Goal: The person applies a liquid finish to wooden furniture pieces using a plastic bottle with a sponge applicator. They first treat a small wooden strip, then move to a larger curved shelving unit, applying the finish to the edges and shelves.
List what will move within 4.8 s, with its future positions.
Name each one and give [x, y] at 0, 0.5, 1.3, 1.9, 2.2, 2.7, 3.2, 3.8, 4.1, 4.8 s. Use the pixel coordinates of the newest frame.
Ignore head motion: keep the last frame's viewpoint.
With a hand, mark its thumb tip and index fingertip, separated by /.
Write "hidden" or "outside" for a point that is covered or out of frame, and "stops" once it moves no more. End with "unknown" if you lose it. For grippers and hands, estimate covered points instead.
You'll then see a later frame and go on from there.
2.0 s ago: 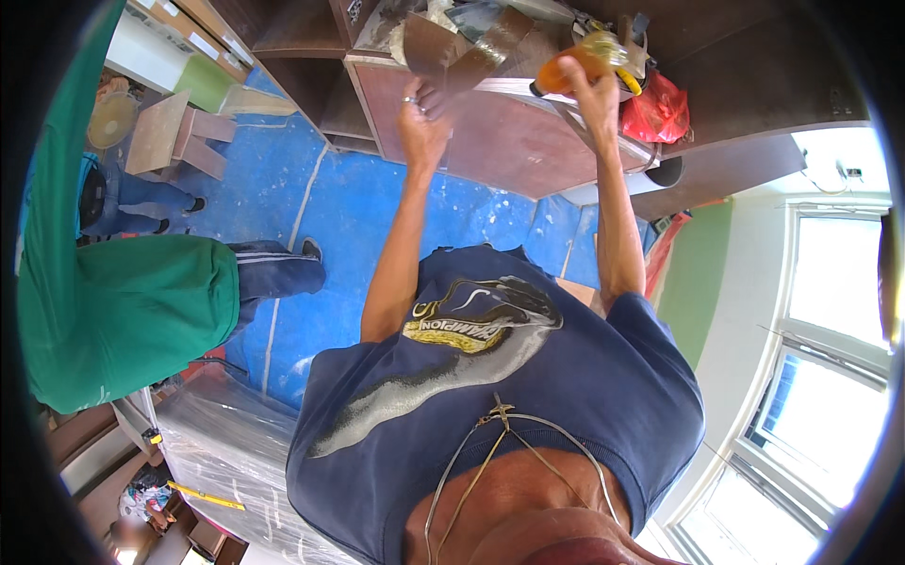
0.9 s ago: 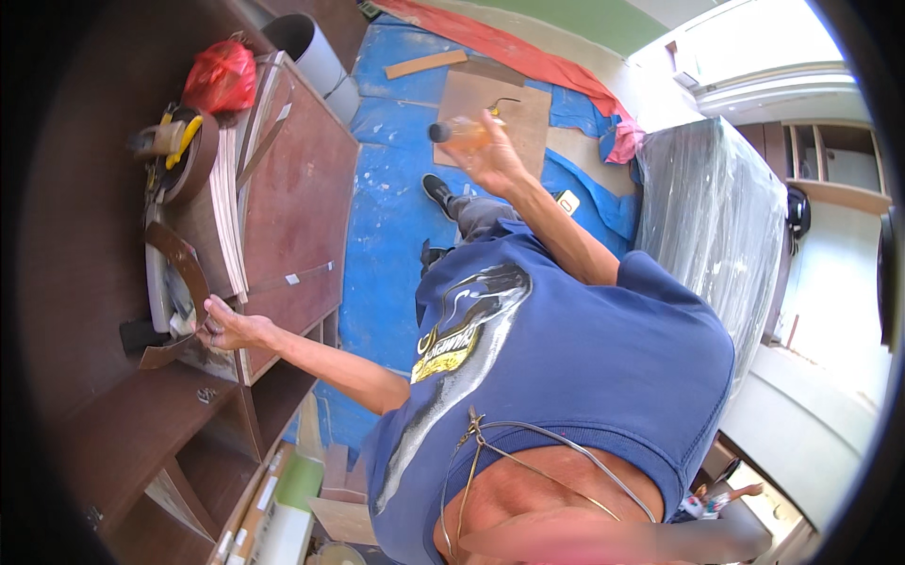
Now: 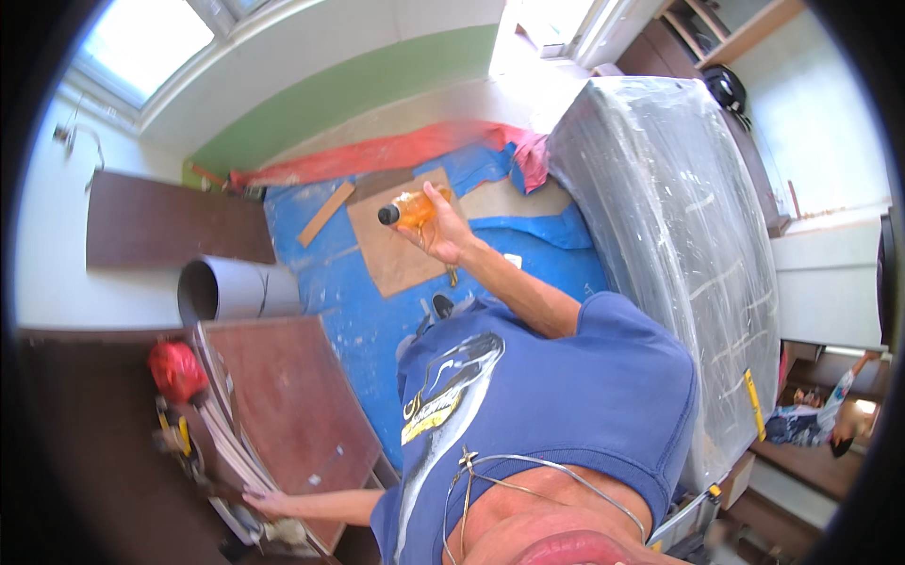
plastic bottle of amber liquid with black cap: [416, 209] [490, 175] [442, 130] [503, 121] [508, 108] [542, 16] [596, 5] [642, 6] [657, 11] [685, 10]
curled brown strip: [231, 497] [226, 496] [219, 493] [232, 499] [205, 472] hidden hidden hidden hidden hidden
left hand: [241, 487]/[244, 489] [334, 153]/[255, 190] [239, 481]/[235, 502] [248, 496]/[239, 516] [240, 416]/[235, 431] [298, 95]/[298, 99] [537, 2]/[532, 3] outside outside [638, 6]/[639, 10]
right hand: [430, 183]/[401, 198] [512, 155]/[487, 156] [450, 111]/[425, 124] [520, 108]/[498, 108] [526, 99]/[507, 97] [561, 16]/[544, 10] [613, 7]/outside [653, 10]/[645, 3] [667, 16]/[661, 11] [693, 12]/[688, 12]

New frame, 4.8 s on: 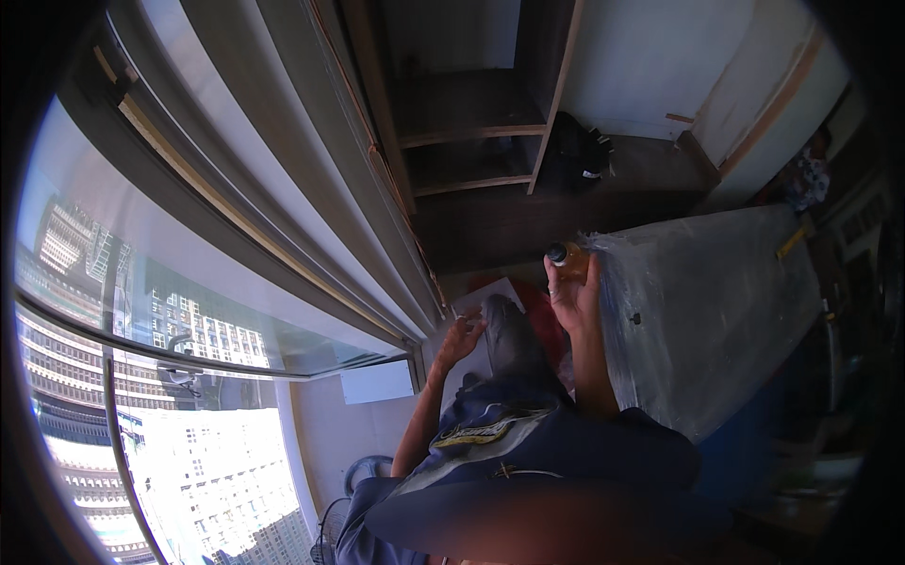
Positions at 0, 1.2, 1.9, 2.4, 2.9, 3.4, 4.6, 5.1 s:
plastic bottle of amber liquid with black cap: [568, 260] outside hidden hidden hidden hidden hidden hidden
left hand: [484, 321]/[477, 309] outside outside stops
right hand: [595, 256]/[568, 248] [718, 7]/outside unknown

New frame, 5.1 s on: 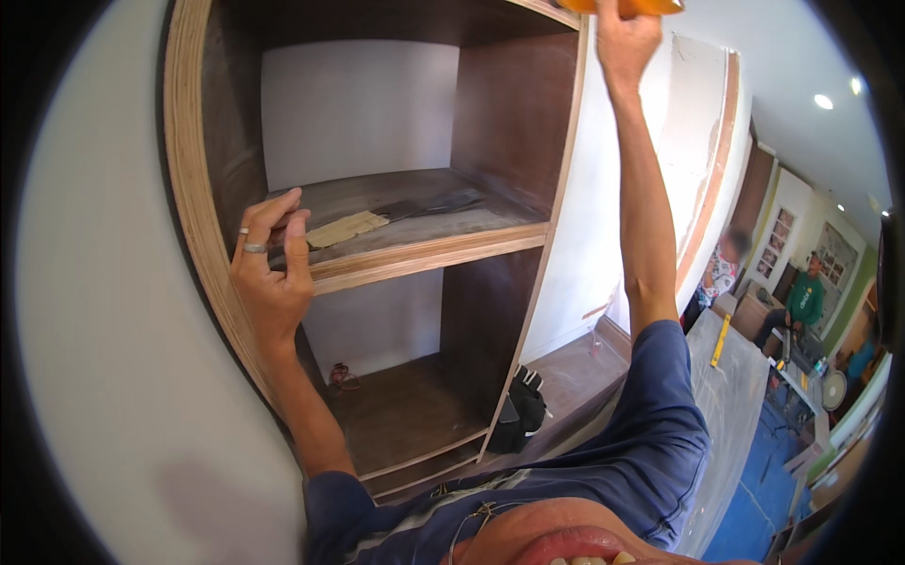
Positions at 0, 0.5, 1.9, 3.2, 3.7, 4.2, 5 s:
plastic bottle of amber liquid with black cap: [622, 4] [662, 11] [640, 21] [645, 10] [645, 32] [641, 13] [645, 18]
right hand: outside outside [628, 2]/outside [643, 4]/[645, 3] [627, 16]/[639, 9] [629, 7]/[643, 3] [636, 8]/[640, 2]

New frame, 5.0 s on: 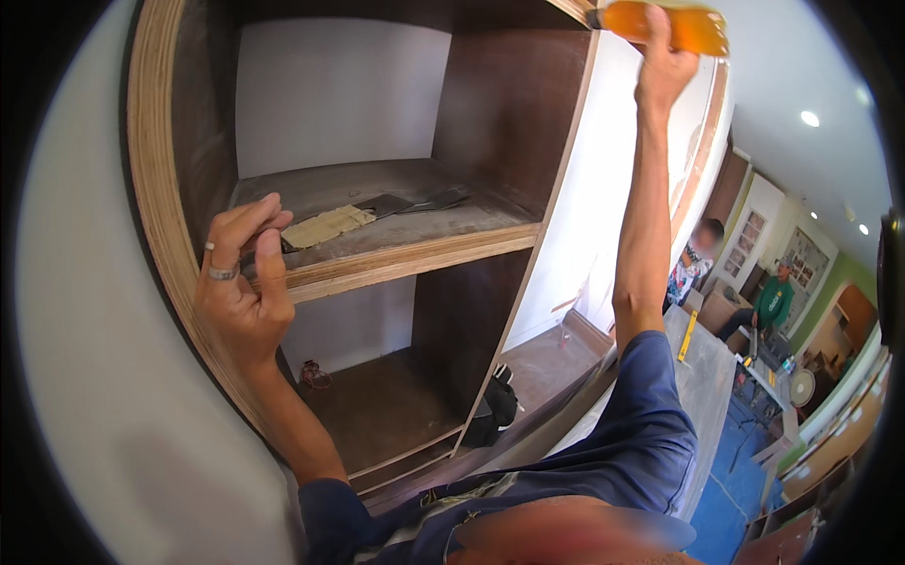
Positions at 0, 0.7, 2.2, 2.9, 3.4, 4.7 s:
plastic bottle of amber liquid with black cap: [662, 27] [657, 8] [645, 25] [648, 34] [670, 33] [661, 27]
right hand: [656, 17]/[657, 11] outside [634, 18]/[653, 17] [637, 22]/[655, 20] [676, 24]/[673, 18] [652, 10]/[666, 8]

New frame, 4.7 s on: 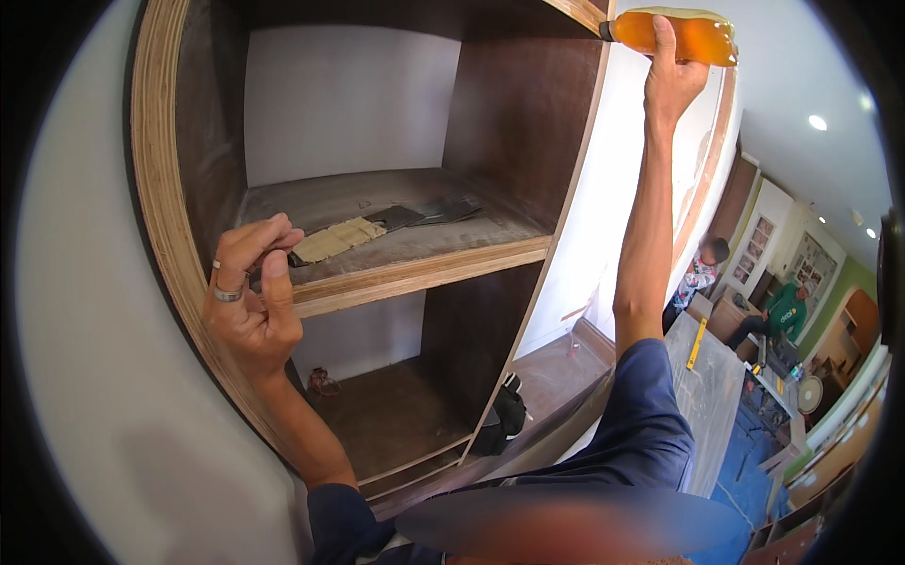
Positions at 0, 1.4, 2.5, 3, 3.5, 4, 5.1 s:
plastic bottle of amber liquid with black cap: [672, 35] [660, 13] [654, 8] [658, 5] [651, 8] [674, 23] [657, 22]
right hand: [662, 18]/[676, 15] outside outside outside outside [683, 11]/[672, 5] outside

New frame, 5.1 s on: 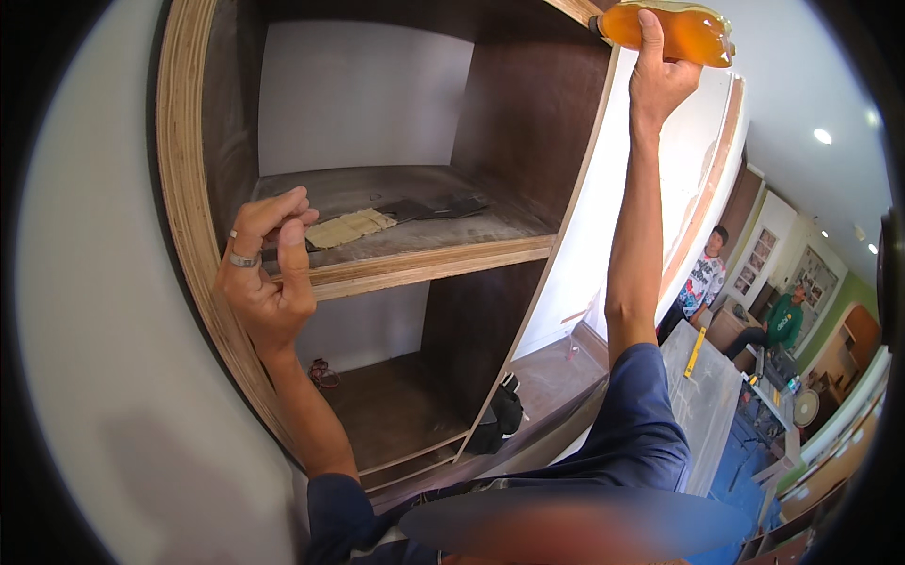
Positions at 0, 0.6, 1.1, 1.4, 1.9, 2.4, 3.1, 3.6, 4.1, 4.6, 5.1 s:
plastic bottle of amber liquid with black cap: [665, 32] [644, 26] [658, 42] [688, 41] [651, 0] outside [655, 23] [653, 30] [661, 44] [684, 42] [659, 10]
right hand: [645, 8]/[657, 7] [629, 16]/[652, 14] [639, 26]/[656, 26] [699, 32]/[683, 24] outside outside outside [631, 7]/[650, 5] [645, 27]/[663, 25] [689, 30]/[683, 25] outside

